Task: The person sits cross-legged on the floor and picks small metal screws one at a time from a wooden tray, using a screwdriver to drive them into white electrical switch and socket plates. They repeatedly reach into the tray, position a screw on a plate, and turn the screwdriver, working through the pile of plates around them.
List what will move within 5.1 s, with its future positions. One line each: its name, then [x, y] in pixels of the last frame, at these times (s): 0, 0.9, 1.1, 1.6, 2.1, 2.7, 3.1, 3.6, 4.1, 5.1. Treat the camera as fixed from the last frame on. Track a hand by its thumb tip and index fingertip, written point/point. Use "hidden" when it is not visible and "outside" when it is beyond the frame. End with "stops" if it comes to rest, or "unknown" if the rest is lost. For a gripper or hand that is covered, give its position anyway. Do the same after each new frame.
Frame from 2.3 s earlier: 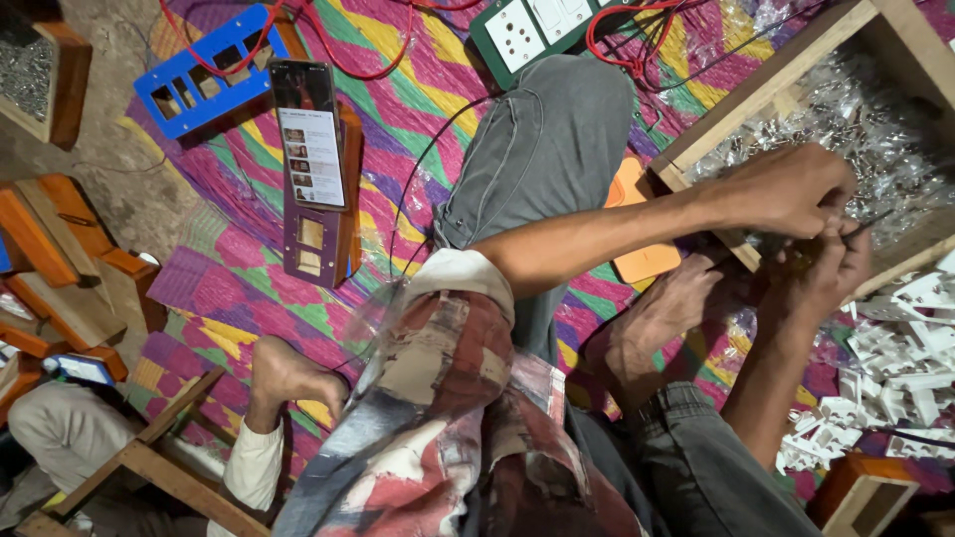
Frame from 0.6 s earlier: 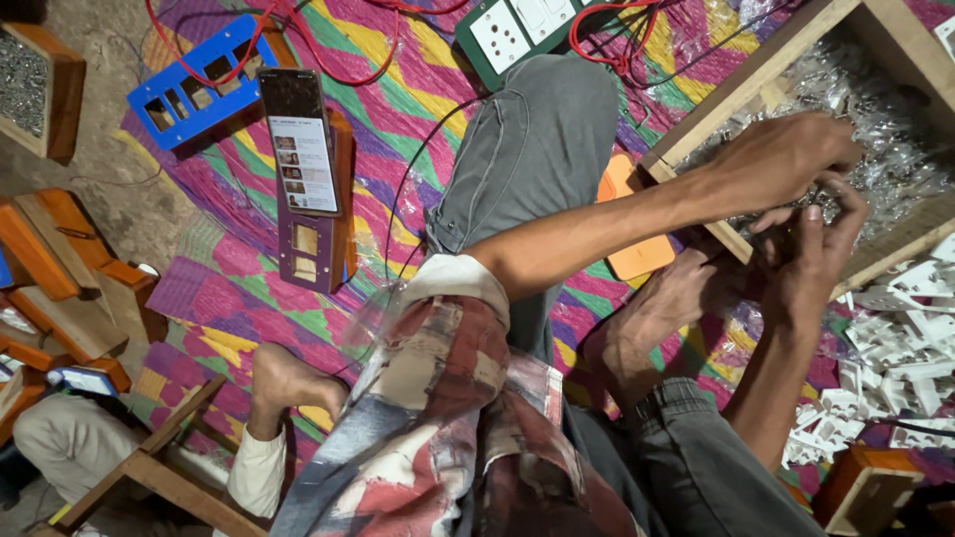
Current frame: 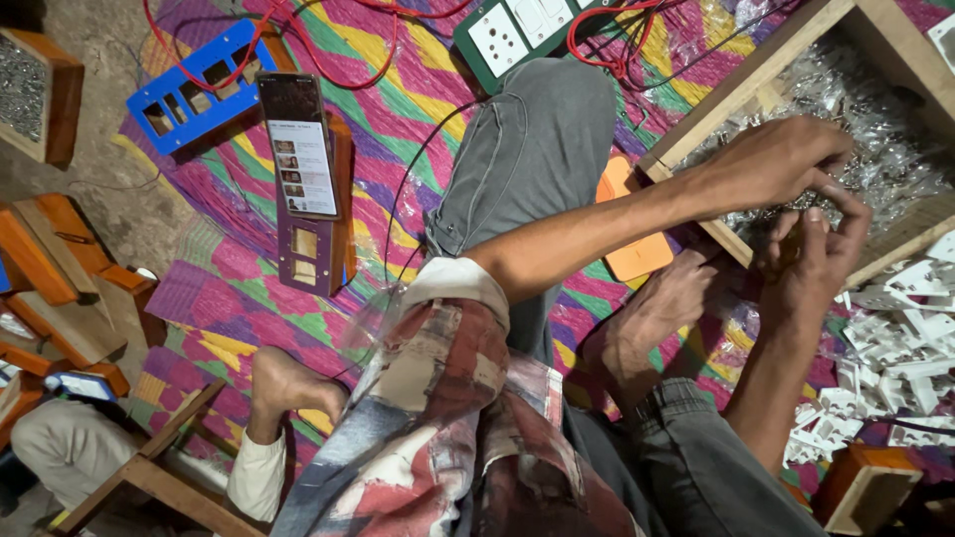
small yellow-handled screwdriver: hidden hidden [793, 224] [781, 218] [773, 244] [780, 245] [784, 246] [789, 247] [764, 236] [769, 238]
left hand: [840, 159]/[851, 162] [811, 192]/[808, 183] [775, 193]/[791, 172] [759, 184]/[776, 166] [736, 202]/[733, 202] [736, 237]/[729, 237] [713, 243]/[711, 244] [729, 190]/[745, 179] [745, 194]/[756, 176] [727, 164]/[763, 131]
right hand: [812, 206]/[821, 198] [825, 207]/[841, 192] [780, 194]/[784, 180] [758, 195]/[756, 192] [763, 216]/[760, 224] [790, 260]/[803, 255] [924, 331]/[924, 330] [781, 213]/[776, 213] [742, 213]/[741, 200] [759, 208]/[757, 209]

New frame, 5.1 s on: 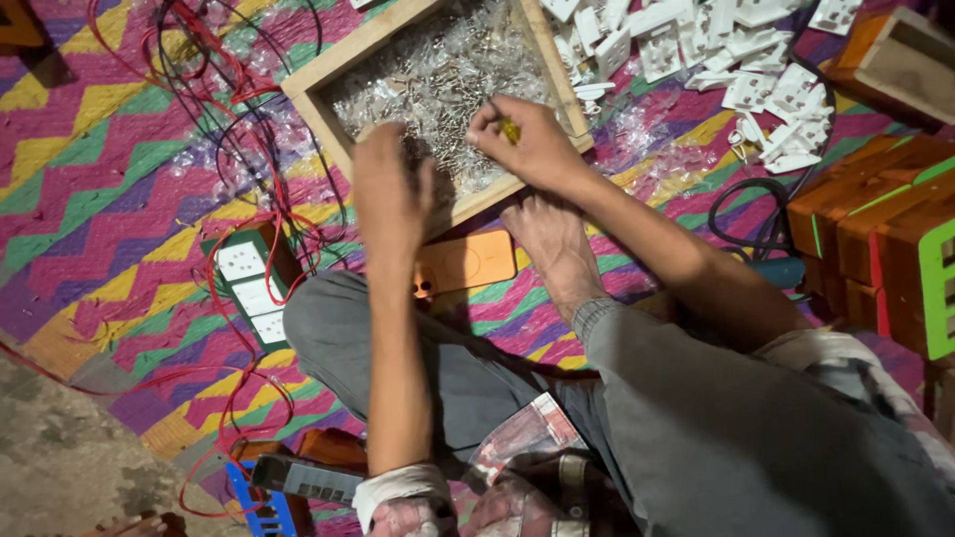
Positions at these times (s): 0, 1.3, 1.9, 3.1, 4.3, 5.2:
small yellow-handled screwdriver: [507, 128] [513, 120] [502, 138] hidden [565, 99] hidden
left hand: [418, 161]/[393, 132] [412, 178]/[408, 151] [450, 156]/[448, 155] [432, 138]/[430, 131] [447, 146]/[443, 136] [522, 96]/[503, 88]
right hand: [471, 136]/[477, 132] [479, 128]/[484, 126] [465, 158]/[455, 135] [480, 140]/[461, 124] [563, 55]/[546, 44] [536, 118]/[532, 122]

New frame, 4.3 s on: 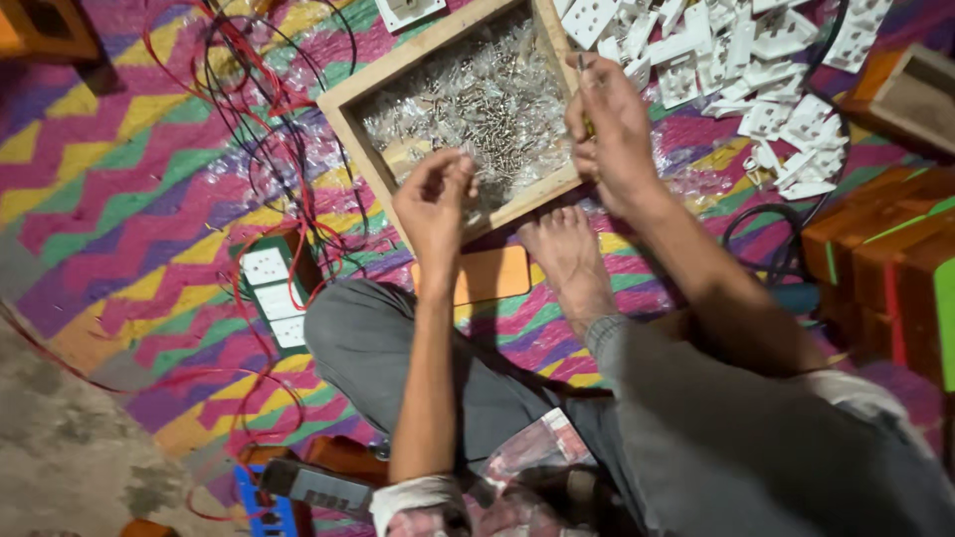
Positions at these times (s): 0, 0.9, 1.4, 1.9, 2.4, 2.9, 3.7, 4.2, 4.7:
small yellow-handled screwdriver: [588, 122] hidden hidden hidden [567, 106] [569, 101] [588, 87] [576, 83] [543, 124]
left hand: [471, 163]/[467, 154] [545, 118]/[528, 110] [570, 143]/[560, 141] [535, 113]/[531, 104] [521, 120]/[521, 120] [523, 118]/[515, 125] [516, 109]/[506, 110] [443, 98]/[435, 95] unknown
right hand: [587, 81]/[570, 70] [557, 139]/[553, 143] [612, 106]/[602, 111] [610, 83]/[602, 94] [535, 105]/[537, 113] [537, 119]/[542, 112] [556, 93]/[563, 85] [559, 84]/[570, 108] [517, 157]/[509, 124]

